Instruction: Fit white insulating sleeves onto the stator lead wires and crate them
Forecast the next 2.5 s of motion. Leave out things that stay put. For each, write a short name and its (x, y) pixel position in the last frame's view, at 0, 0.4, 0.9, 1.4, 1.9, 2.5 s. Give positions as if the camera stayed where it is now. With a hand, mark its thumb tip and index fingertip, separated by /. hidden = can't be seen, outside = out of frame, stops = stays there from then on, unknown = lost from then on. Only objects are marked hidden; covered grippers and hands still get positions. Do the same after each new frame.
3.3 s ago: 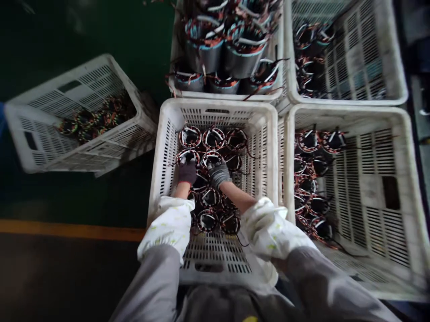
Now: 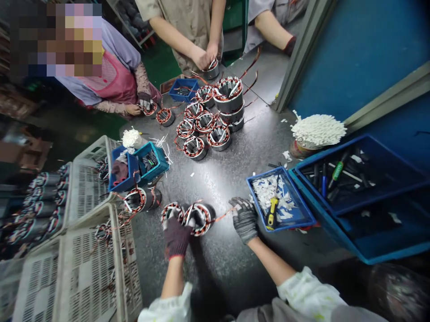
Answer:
copper-wound stator: (173, 216) (156, 257) (153, 250) (153, 244) stops
copper-wound stator: (200, 218) (183, 256) (177, 264) (170, 266) (167, 273) (162, 281)
copper-wound stator: (194, 148) (194, 148) (196, 170) (193, 208) stops
copper-wound stator: (218, 137) (220, 136) (219, 160) (224, 223) (231, 256) (231, 256)
left hand: (190, 219)/(177, 211) (172, 253)/(165, 251) (167, 260)/(159, 250) (161, 265)/(156, 249) unknown
right hand: (234, 209)/(228, 202) (196, 142)/(208, 131) (198, 170)/(210, 156) (214, 242)/(214, 223) (201, 309)/(194, 301) (227, 282)/(219, 273)

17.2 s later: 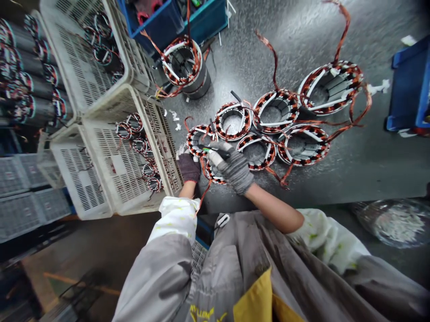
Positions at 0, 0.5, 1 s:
right hand: (209, 150)/(207, 146) (200, 148)/(199, 139) (201, 147)/(199, 139)

